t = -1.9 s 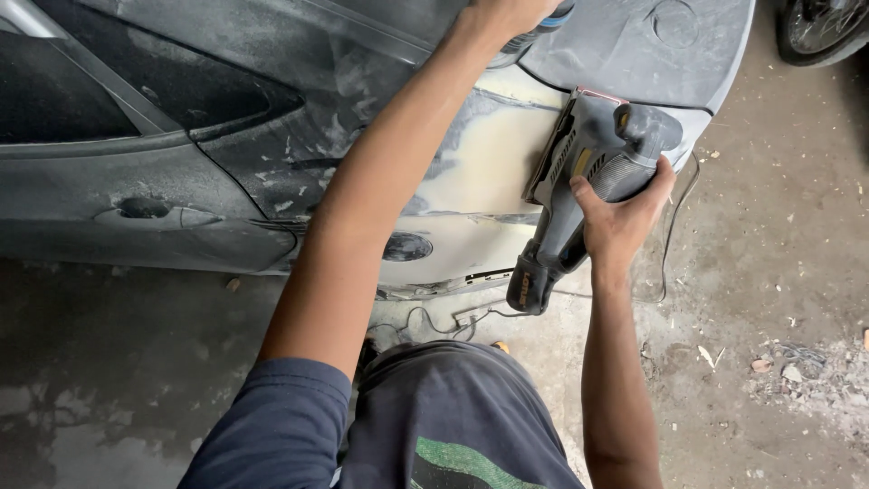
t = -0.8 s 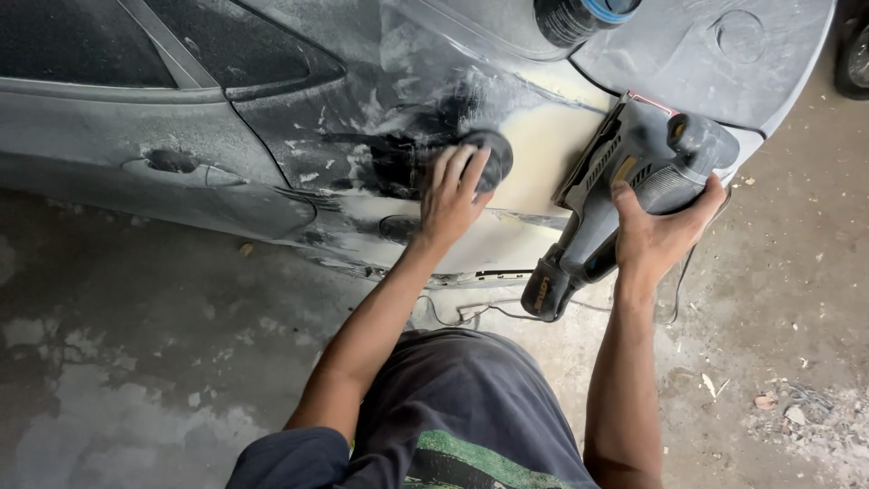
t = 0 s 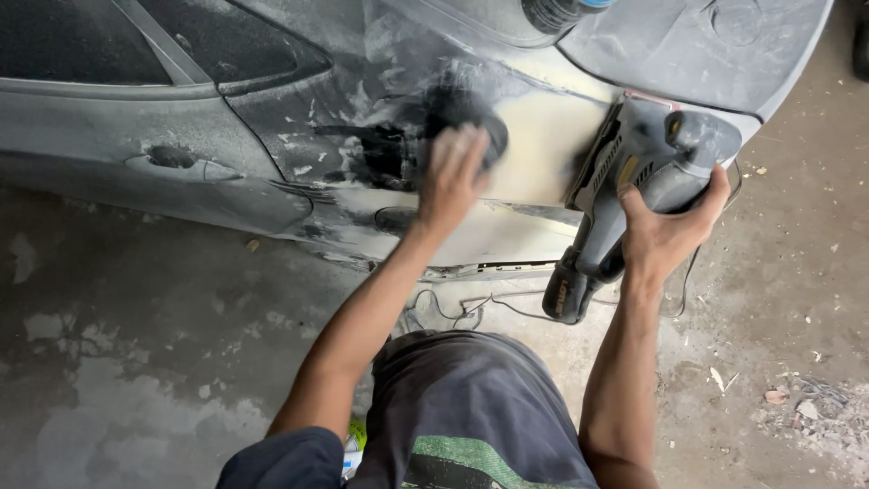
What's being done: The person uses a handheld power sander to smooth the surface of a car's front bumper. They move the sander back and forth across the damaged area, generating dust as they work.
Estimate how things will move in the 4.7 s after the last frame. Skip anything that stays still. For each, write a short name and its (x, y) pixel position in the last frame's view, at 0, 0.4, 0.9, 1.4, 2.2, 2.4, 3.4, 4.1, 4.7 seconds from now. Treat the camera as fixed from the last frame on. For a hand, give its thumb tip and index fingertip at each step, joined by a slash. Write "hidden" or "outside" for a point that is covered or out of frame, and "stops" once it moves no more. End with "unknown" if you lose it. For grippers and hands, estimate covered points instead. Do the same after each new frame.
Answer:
gray and black power sander: (635, 190) (670, 197) (672, 196) (671, 215) (728, 275) (731, 275) (734, 282) (729, 270) (714, 265)
round black applicator pad: (475, 141) (510, 150) (538, 173) (541, 102) (613, 167) (658, 159) (608, 149) (529, 186) (622, 186)
left hand: (492, 169)/(475, 128) (519, 177)/(519, 128) (543, 197)/(565, 161) (567, 145)/(574, 93) (619, 197)/(654, 170) (655, 180)/(698, 153) (616, 166)/(642, 149) (536, 207)/(550, 196) (629, 210)/(648, 206)
right hand: (629, 189)/(712, 161) (670, 202)/(756, 181) (667, 199)/(750, 180) (671, 214)/(748, 195) (716, 283)/(798, 281) (720, 283)/(803, 283) (725, 289)/(805, 284) (722, 281)/(803, 268) (708, 277)/(789, 262)

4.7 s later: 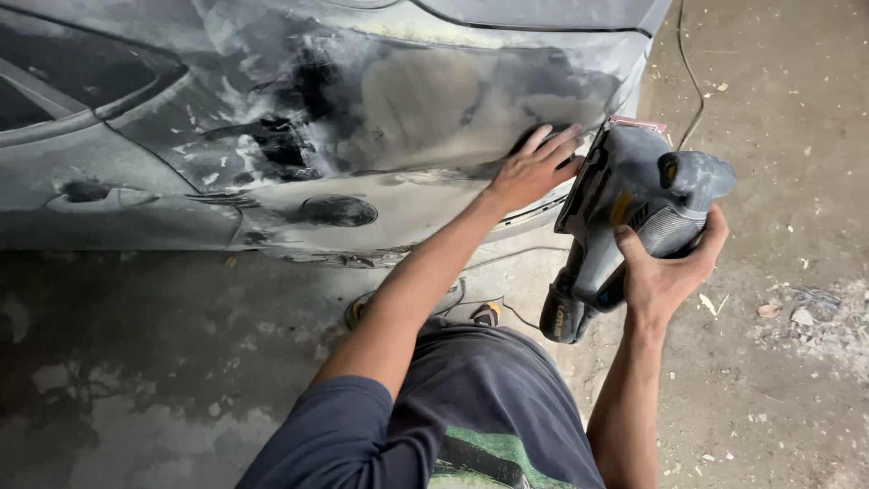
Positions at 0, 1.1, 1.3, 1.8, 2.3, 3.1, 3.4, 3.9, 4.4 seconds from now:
gray and black power sander: (630, 217) (567, 212) (567, 215) (576, 217) (579, 219) (561, 222) (551, 221) (543, 221) (553, 222)
round black applicator pad: (543, 149) (370, 118) (438, 165) (425, 111) (445, 82) (354, 110) (342, 149) (348, 201) (389, 148)
left hand: (555, 173)/(572, 165) (411, 152)/(392, 123) (449, 176)/(448, 152) (456, 134)/(454, 101) (479, 89)/(471, 52) (386, 120)/(343, 99) (391, 169)/(362, 143) (385, 198)/(353, 185) (414, 159)/(385, 130)
right hand: (624, 232)/(704, 199) (564, 229)/(633, 185) (563, 230)/(632, 186) (570, 235)/(640, 190) (573, 236)/(640, 193) (557, 238)/(626, 190) (547, 237)/(615, 188) (538, 240)/(601, 187) (549, 238)/(610, 186)

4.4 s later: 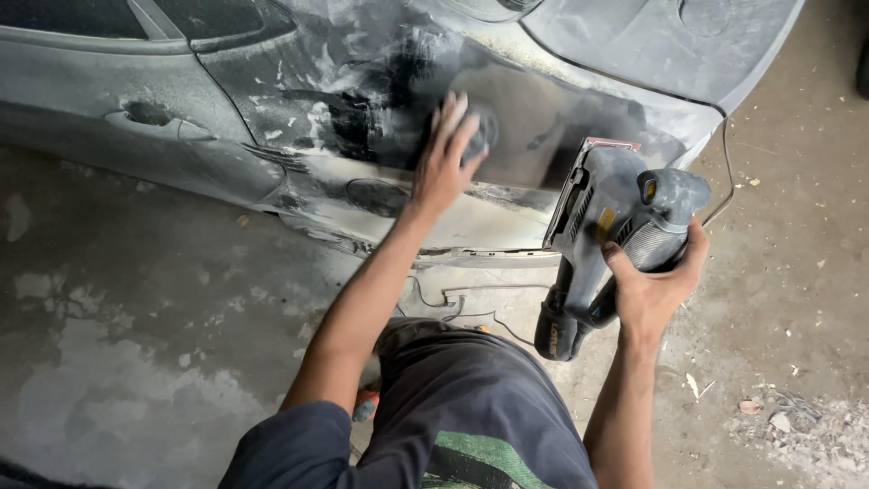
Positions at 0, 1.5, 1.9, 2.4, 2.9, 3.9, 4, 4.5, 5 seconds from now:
gray and black power sander: (616, 234) (643, 222) (648, 211) (540, 209) (498, 251) (490, 173) (497, 145) (488, 181) (510, 157)
right hand: (611, 248)/(681, 212) (637, 234)/(713, 208) (656, 217)/(709, 214) (633, 219)/(646, 204) (558, 227)/(567, 227) (555, 171)/(566, 167) (568, 139)/(578, 134) (547, 176)/(554, 181) (579, 159)/(581, 158)

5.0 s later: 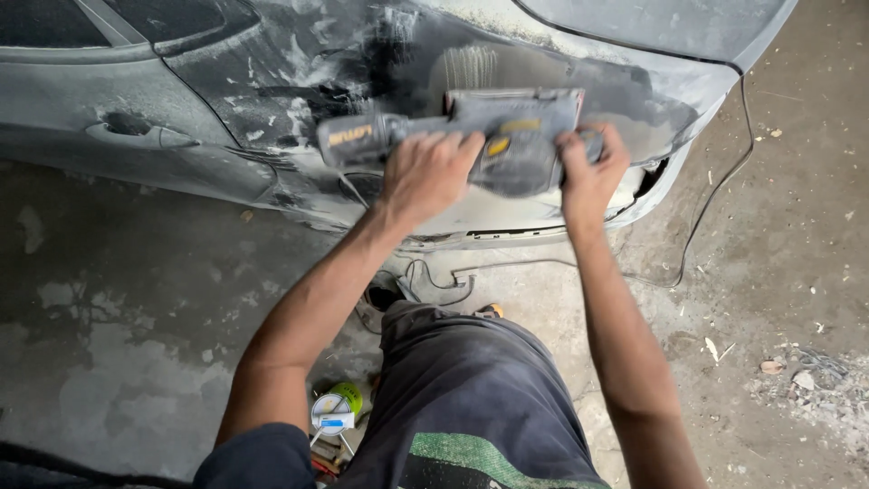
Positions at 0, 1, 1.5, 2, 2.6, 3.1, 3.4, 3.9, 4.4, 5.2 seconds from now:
gray and black power sander: (492, 139) (517, 143) (527, 164) (555, 130) (548, 188) (458, 186) (400, 189) (367, 194) (529, 200) (425, 203)
left hand: (464, 152)/(470, 142) (496, 153)/(497, 143) (503, 188)/(520, 164) (541, 145)/(544, 129) (526, 210)/(538, 191) (438, 204)/(446, 191) (371, 216)/(385, 191) (343, 226)/(345, 196) (508, 220)/(514, 212) (413, 231)/(410, 213)
right hand: (565, 136)/(567, 135) (598, 140)/(596, 136) (605, 164)/(605, 162) (651, 121)/(643, 131) (630, 186)/(629, 187) (522, 182)/(530, 184) (450, 180)/(465, 180) (403, 189)/(420, 185) (600, 202)/(605, 200) (475, 205)/(488, 202)

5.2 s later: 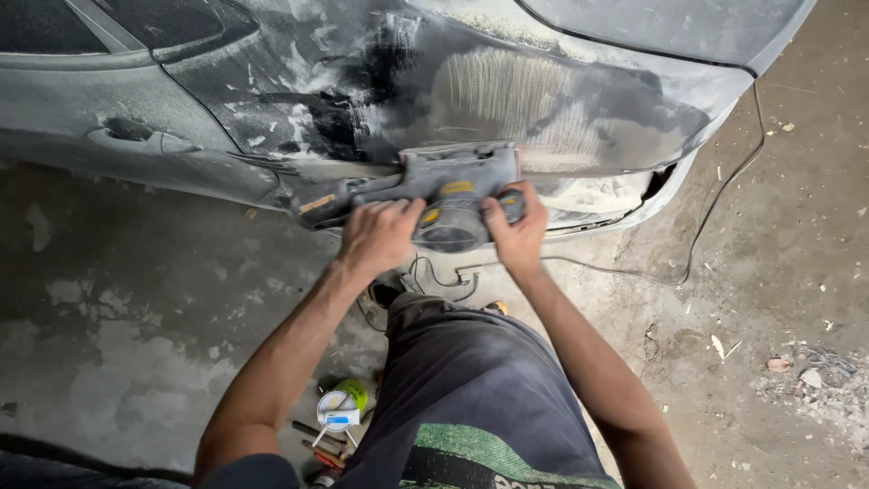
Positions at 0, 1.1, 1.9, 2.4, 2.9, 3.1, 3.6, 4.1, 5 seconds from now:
gray and black power sander: (434, 198) (524, 206) (500, 203) (377, 199) (480, 192) (527, 147) (522, 188) (550, 117) (556, 149)
left hand: (421, 226)/(418, 208) (505, 228)/(512, 217) (475, 222)/(486, 211) (353, 233)/(357, 211) (461, 212)/(458, 203) (503, 170)/(513, 150) (493, 210)/(509, 187) (512, 155)/(536, 112) (525, 192)/(538, 154)
right hand: (486, 201)/(500, 198) (595, 214)/(603, 215) (562, 206)/(573, 206) (415, 205)/(436, 196) (543, 192)/(544, 196) (613, 139)/(606, 141) (597, 188)/(594, 198) (646, 105)/(666, 101) (639, 139)/(636, 149)

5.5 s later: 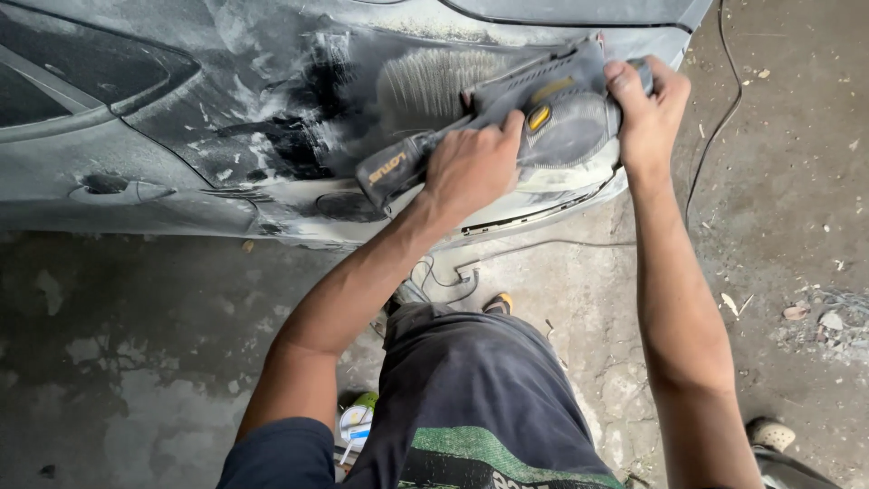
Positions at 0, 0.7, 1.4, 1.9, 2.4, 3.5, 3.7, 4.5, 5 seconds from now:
gray and black power sander: (524, 114) (431, 196) (493, 203) (583, 174) (439, 204) (622, 171) (589, 178) (456, 222) (604, 164)
left hand: (504, 153)/(507, 129) (408, 234)/(415, 206) (475, 234)/(482, 214) (565, 207)/(567, 189) (422, 241)/(421, 222) (614, 211)/(617, 188) (570, 221)/(572, 202) (440, 261)/(440, 244) (595, 200)/(601, 173)
right hand: (610, 73)/(615, 99) (487, 180)/(498, 184) (562, 189)/(570, 200) (666, 147)/(663, 159) (489, 195)/(503, 188) (723, 140)/(710, 154) (671, 156)/(670, 165) (506, 217)/(521, 210) (705, 138)/(696, 150)

